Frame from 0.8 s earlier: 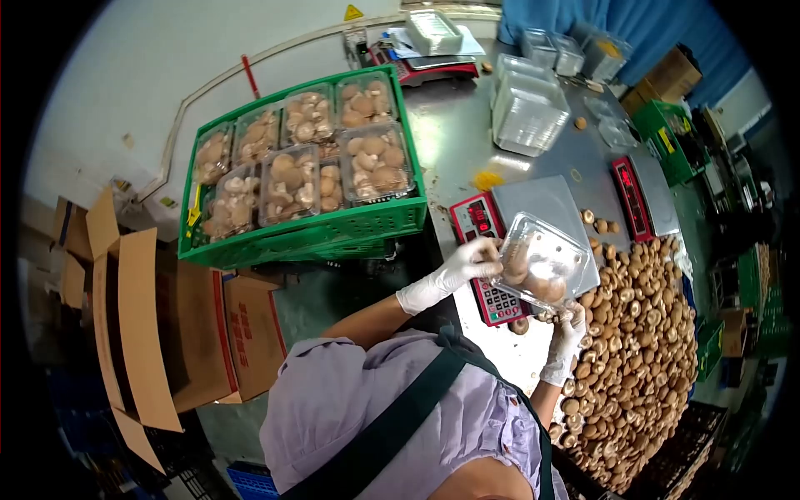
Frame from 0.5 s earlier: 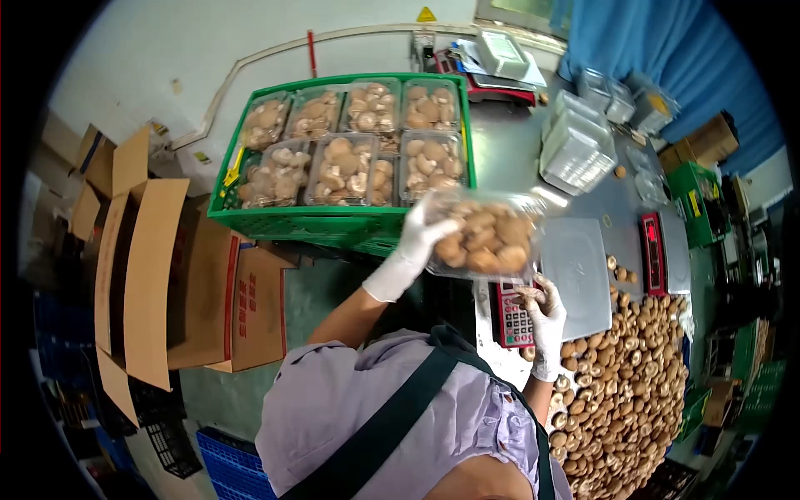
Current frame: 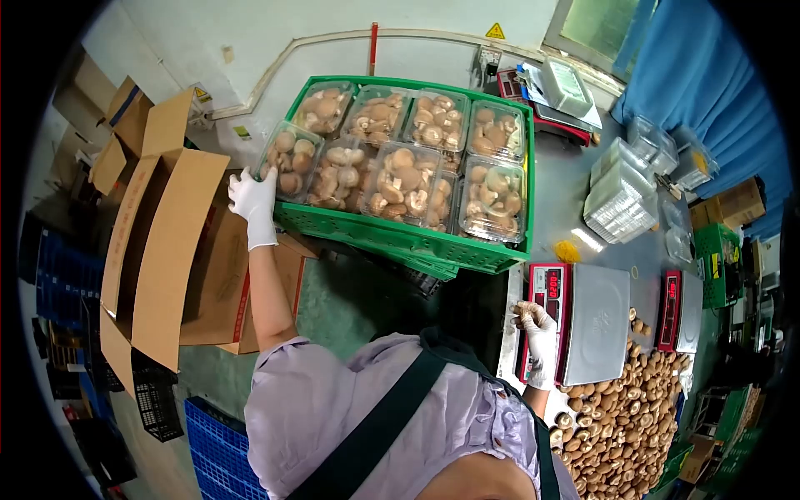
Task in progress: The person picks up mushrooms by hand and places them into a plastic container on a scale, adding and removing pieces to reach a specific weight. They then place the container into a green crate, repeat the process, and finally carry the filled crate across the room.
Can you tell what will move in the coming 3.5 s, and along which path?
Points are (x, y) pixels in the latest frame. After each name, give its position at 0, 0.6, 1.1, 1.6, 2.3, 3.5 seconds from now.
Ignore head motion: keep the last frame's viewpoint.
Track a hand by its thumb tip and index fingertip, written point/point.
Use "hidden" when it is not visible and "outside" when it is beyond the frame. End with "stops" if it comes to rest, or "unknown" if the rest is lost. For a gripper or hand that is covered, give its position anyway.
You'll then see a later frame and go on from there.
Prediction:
clear plastic container of mushrooms: (290, 161) (299, 157) (317, 168) (340, 171) (312, 232) outside
green crate of packed mushrooms: (402, 169) (402, 169) (402, 169) (410, 161) (385, 188) (286, 428)
loose brown mushroom: (521, 311) (513, 344) (545, 284) hidden hidden hidden
left hand: (273, 170)/(242, 168) (271, 157)/(262, 161) (291, 162)/(275, 148) (300, 128)/(299, 139) (256, 188)/(260, 200) outside
right hand: (522, 310)/(517, 304) (508, 341)/(503, 336) (550, 280)/(546, 271) (517, 148)/(522, 155) (488, 136)/(490, 143) (222, 349)/(232, 342)

